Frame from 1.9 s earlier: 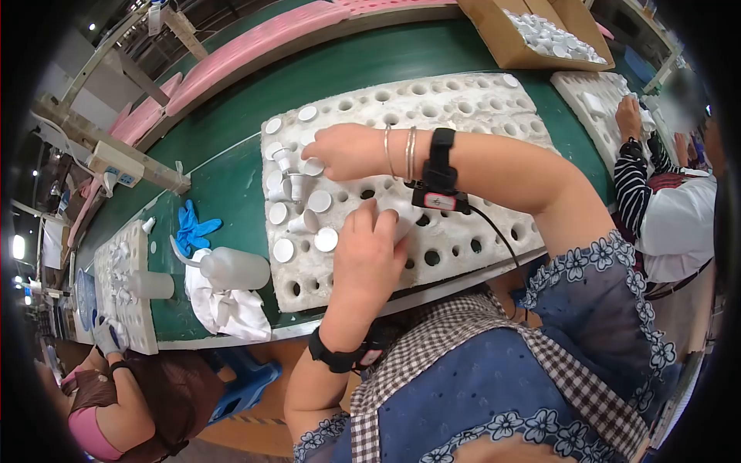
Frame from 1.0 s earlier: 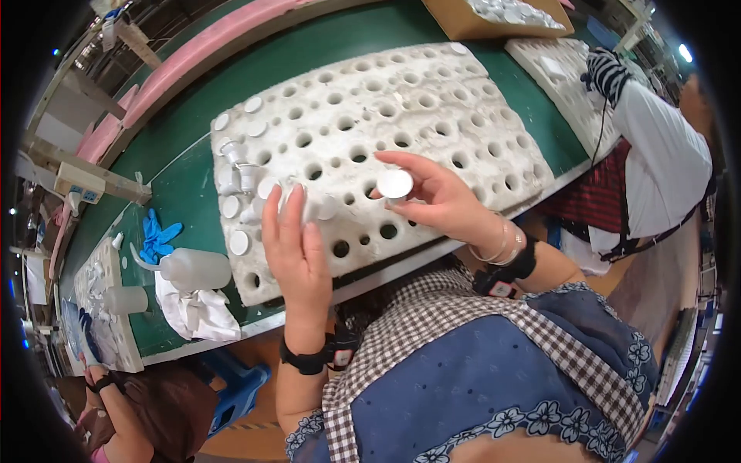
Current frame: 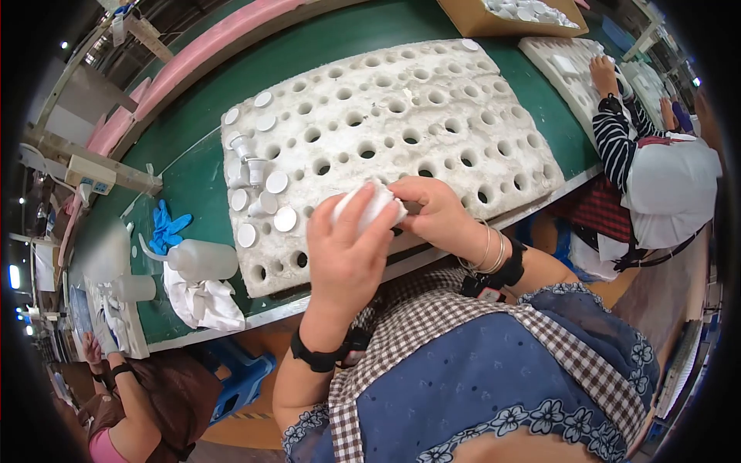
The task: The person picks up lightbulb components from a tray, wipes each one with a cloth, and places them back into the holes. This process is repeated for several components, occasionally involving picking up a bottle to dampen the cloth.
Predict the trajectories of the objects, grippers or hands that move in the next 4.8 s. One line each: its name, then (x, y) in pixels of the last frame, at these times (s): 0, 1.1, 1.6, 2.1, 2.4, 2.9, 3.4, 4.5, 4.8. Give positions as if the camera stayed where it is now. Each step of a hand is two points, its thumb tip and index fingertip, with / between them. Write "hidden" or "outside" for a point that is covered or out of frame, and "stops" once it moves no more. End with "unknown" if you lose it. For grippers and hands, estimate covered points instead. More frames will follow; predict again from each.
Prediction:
white spotlight bulb: (397, 208) (371, 211) (400, 201) (391, 207) (391, 210) (370, 199) (377, 196) (341, 221) (303, 255)
white sponge block: (368, 206) (327, 189) (374, 200) (345, 184) (341, 184) (330, 203) (347, 183) (336, 194) (336, 194)
left hand: (371, 224)/(375, 197) (330, 215)/(320, 183) (373, 223)/(372, 194) (353, 209)/(353, 178) (349, 209)/(354, 182) (355, 200)/(342, 182) (356, 203)/(355, 179) (206, 282)/(180, 281) (198, 301)/(188, 298)
right hand: (391, 219)/(378, 197) (381, 227)/(364, 196) (399, 221)/(385, 167) (403, 196)/(376, 177) (405, 194)/(378, 171) (378, 225)/(362, 174) (392, 182)/(363, 186) (343, 201)/(313, 217) (300, 233)/(276, 250)

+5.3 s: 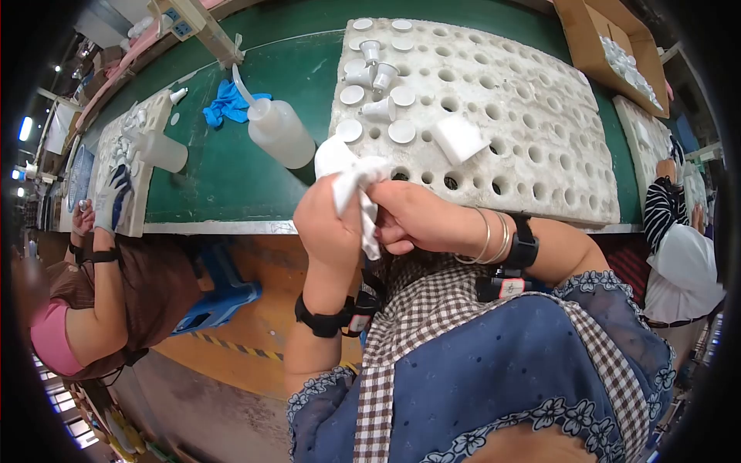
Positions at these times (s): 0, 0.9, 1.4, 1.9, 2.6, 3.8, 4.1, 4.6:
white spotlight bulb: hidden hidden (376, 202) (423, 179) (486, 150) (508, 157) (507, 157) (472, 144)
white sponge block: (459, 139) (459, 139) (459, 139) (459, 139) (459, 139) (468, 126) (454, 120) (446, 132)
white cloth: (352, 185) (351, 198) (314, 196) (356, 187) (210, 165) (265, 176) stops
left hand: (357, 188)/(349, 173) (353, 203)/(327, 178) (290, 181)/(300, 161) (363, 188)/(349, 172) (225, 179)/(188, 176) (473, 152)/(492, 125) (455, 146)/(473, 120) (458, 163)/(480, 132)
right hand: (366, 191)/(368, 213) (375, 182)/(354, 195) (389, 186)/(355, 169) (390, 174)/(362, 150) (495, 156)/(459, 140) (511, 171)/(494, 155) (509, 172)/(492, 154) (513, 163)/(491, 148)

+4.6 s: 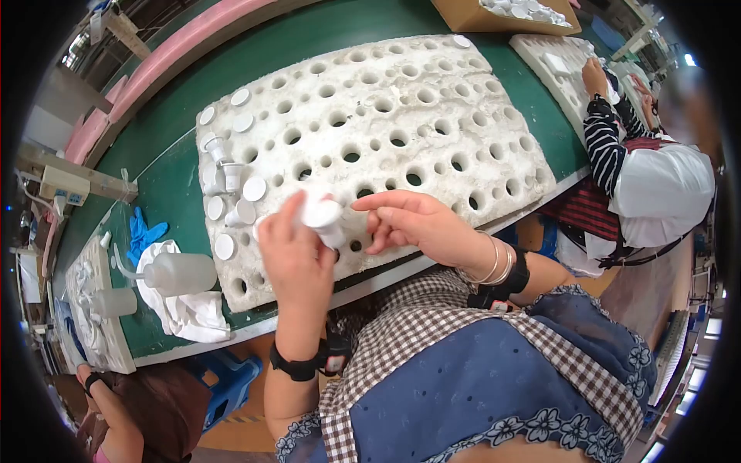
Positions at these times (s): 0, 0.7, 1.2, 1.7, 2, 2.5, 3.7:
white spotlight bulb: (324, 220) (367, 292) (383, 316) (397, 335) (397, 233) (390, 217) hidden
white sponge block: (299, 215) (321, 201) (311, 207) (313, 209) (303, 208) (319, 206) (287, 246)
white cloth: (189, 310) (189, 310) (189, 310) (189, 310) (189, 310) (189, 310) (263, 327)
left hand: (326, 238)/(329, 201) (314, 215)/(315, 190) (313, 214)/(311, 191) (310, 213)/(306, 192) (301, 224)/(294, 195) (329, 222)/(327, 196) (256, 332)/(235, 313)
right hand: (378, 215)/(355, 204) (387, 264)/(363, 264) (394, 300)/(389, 294) (408, 356)/(375, 344) (395, 271)/(376, 212) (391, 236)/(388, 166) (277, 340)/(207, 324)

